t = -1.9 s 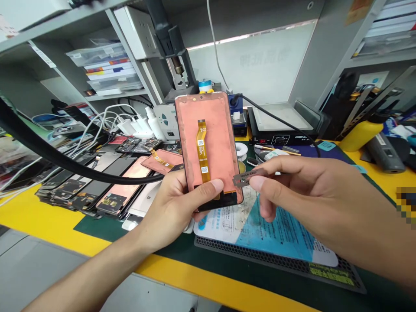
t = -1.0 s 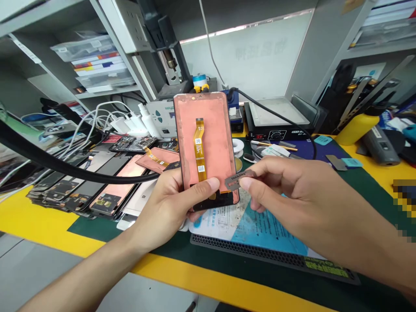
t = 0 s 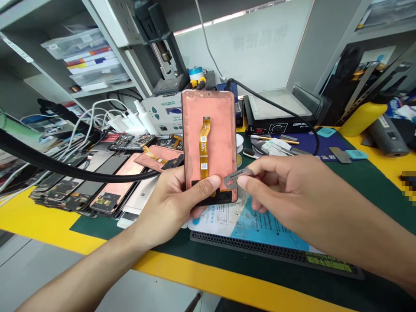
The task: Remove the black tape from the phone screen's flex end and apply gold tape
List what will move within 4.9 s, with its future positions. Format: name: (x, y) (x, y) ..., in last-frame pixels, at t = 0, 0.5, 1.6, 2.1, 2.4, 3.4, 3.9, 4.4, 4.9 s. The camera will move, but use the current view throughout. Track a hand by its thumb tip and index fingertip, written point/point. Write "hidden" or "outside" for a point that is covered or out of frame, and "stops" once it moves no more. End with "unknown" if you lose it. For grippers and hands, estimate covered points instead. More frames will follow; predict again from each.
left hand: (220, 179)/(206, 199) (220, 179)/(209, 198) (220, 179)/(209, 202) (221, 178)/(212, 200) (221, 178)/(212, 200) (220, 179)/(221, 192) (220, 178)/(220, 193) (220, 180)/(220, 194) (223, 180)/(215, 200)
right hand: (244, 178)/(251, 197) (244, 179)/(250, 198) (244, 180)/(249, 196) (244, 176)/(249, 196) (244, 178)/(247, 192) (243, 178)/(244, 194) (244, 179)/(250, 201) (244, 182)/(257, 207) (242, 179)/(251, 205)

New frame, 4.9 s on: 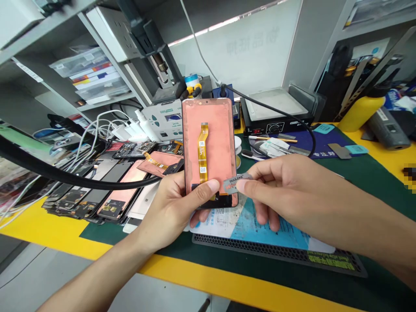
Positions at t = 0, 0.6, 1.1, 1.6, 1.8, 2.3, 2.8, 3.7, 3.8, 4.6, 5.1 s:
copper-backed phone screen with flex cable: (209, 153) (209, 153) (208, 154) (209, 154) (209, 154) (208, 155) (208, 159) (180, 165) (169, 160) (167, 166) (169, 168)
steel razor blade: (235, 184) (235, 184) (235, 183) (235, 183) (235, 182) (237, 174) (235, 171) (248, 143) (247, 149) (216, 201) (215, 201)
left hand: (220, 182)/(214, 202) (219, 181)/(215, 201) (218, 180)/(217, 198) (218, 181)/(217, 198) (218, 181)/(214, 199) (210, 167)/(209, 196) (204, 168)/(210, 202) (199, 172)/(209, 201) (189, 167)/(207, 195) (187, 171)/(208, 209) (188, 171)/(213, 212)
right hand: (239, 180)/(250, 205) (239, 181)/(251, 208) (242, 183)/(255, 206) (242, 182)/(253, 204) (242, 181)/(252, 203) (235, 173)/(237, 191) (229, 171)/(238, 189) (258, 148)/(254, 149) (263, 163)/(252, 159) (249, 219)/(223, 205) (248, 220)/(223, 204)

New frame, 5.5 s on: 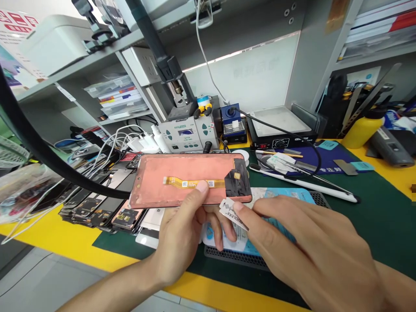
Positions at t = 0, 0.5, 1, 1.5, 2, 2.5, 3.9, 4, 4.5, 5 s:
steel razor blade: (232, 211) (232, 209) (231, 210) (230, 209) (237, 214) (237, 212) (238, 208) stops
left hand: (207, 182)/(237, 209) (208, 182)/(236, 218) (222, 196)/(232, 216) (219, 194)/(227, 218) (217, 192)/(242, 228) (216, 191)/(244, 231) (218, 193)/(241, 226) (216, 194)/(239, 224) (216, 192)/(243, 224) (228, 195)/(242, 224)
right hand: (262, 233)/(238, 215) (258, 228)/(237, 210) (255, 228)/(234, 205) (236, 207)/(246, 236) (234, 204)/(248, 250) (234, 199)/(246, 245) (230, 199)/(243, 239) (232, 200)/(244, 241) (232, 197)/(244, 234) (231, 198)/(244, 234)

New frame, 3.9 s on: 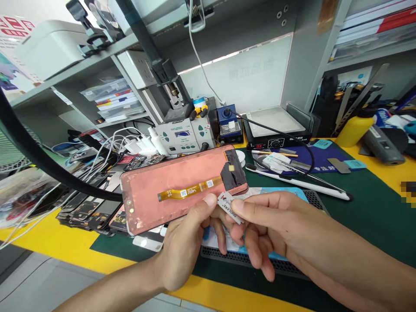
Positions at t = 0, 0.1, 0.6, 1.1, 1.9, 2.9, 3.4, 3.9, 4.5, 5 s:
copper-backed phone screen with flex cable: (185, 188) (184, 188) (185, 189) (189, 188) (190, 181) (183, 181) (183, 180) (189, 179) (191, 178) (193, 177)
steel razor blade: (231, 208) (231, 208) (229, 205) (231, 205) (231, 200) (225, 212) (226, 217) (229, 219) stops
yellow squeeze bottle with black cap: (354, 130) (354, 130) (354, 130) (354, 130) (354, 130) (358, 134) (318, 213) (308, 214) (301, 206) (301, 204)
left hand: (213, 193)/(235, 226) (211, 195)/(233, 224) (211, 193)/(237, 224) (222, 195)/(236, 224) (223, 190)/(236, 197) (221, 196)/(229, 200) (217, 199)/(231, 209) (222, 201)/(240, 212) (222, 203)/(242, 209) (221, 202)/(245, 205)
right hand: (223, 199)/(236, 238) (225, 200)/(236, 240) (226, 197)/(237, 234) (225, 199)/(237, 234) (283, 134)/(297, 172) (356, 113)/(371, 105) (320, 225)/(314, 200) (321, 225)/(304, 198) (313, 215)/(304, 193) (316, 215)/(300, 190)

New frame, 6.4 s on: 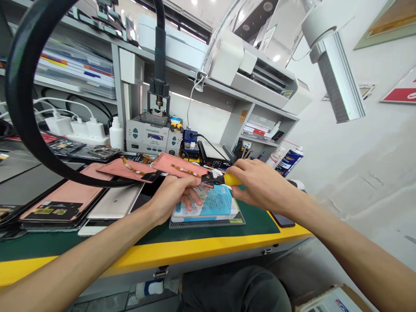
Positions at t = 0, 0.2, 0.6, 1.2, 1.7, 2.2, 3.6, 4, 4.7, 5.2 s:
yellow squeeze bottle with black cap: (233, 179) (232, 179) (238, 175) (250, 162) (246, 166) stops
left hand: (202, 181)/(207, 188) (203, 181)/(207, 188) (201, 181)/(206, 189) (202, 180)/(204, 190) (202, 181)/(205, 187) (201, 181)/(201, 191) (204, 181)/(200, 192) (204, 182)/(200, 192) (201, 181)/(199, 192) (201, 181)/(202, 190)
right hand: (235, 185)/(230, 177) (235, 184)/(231, 177) (237, 182)/(232, 171) (249, 156)/(251, 155) (244, 163)/(247, 161) (247, 173)/(250, 172) unknown

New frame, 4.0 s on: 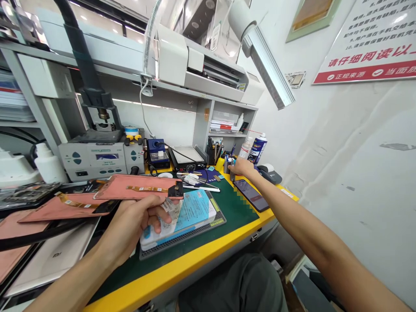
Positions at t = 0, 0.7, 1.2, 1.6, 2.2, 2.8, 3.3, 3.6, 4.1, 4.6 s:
steel razor blade: (169, 205) (169, 205) (169, 206) (168, 204) (169, 202) (175, 200) (176, 199) stops
left hand: (168, 196)/(166, 209) (165, 197)/(164, 210) (166, 196)/(169, 206) (166, 195)/(173, 200) (164, 196)/(171, 208) (164, 195)/(176, 214) (163, 194)/(177, 210) (163, 196)/(175, 196) (164, 193)/(177, 212) (164, 193)/(177, 210)
right hand: (230, 167)/(234, 164) (219, 163)/(222, 162) (225, 155)/(227, 155) (188, 175)/(194, 194) (169, 199)/(173, 217) (173, 195)/(181, 213) (174, 193)/(180, 211) (174, 193)/(178, 212) (175, 190)/(182, 209) (176, 189)/(181, 208)

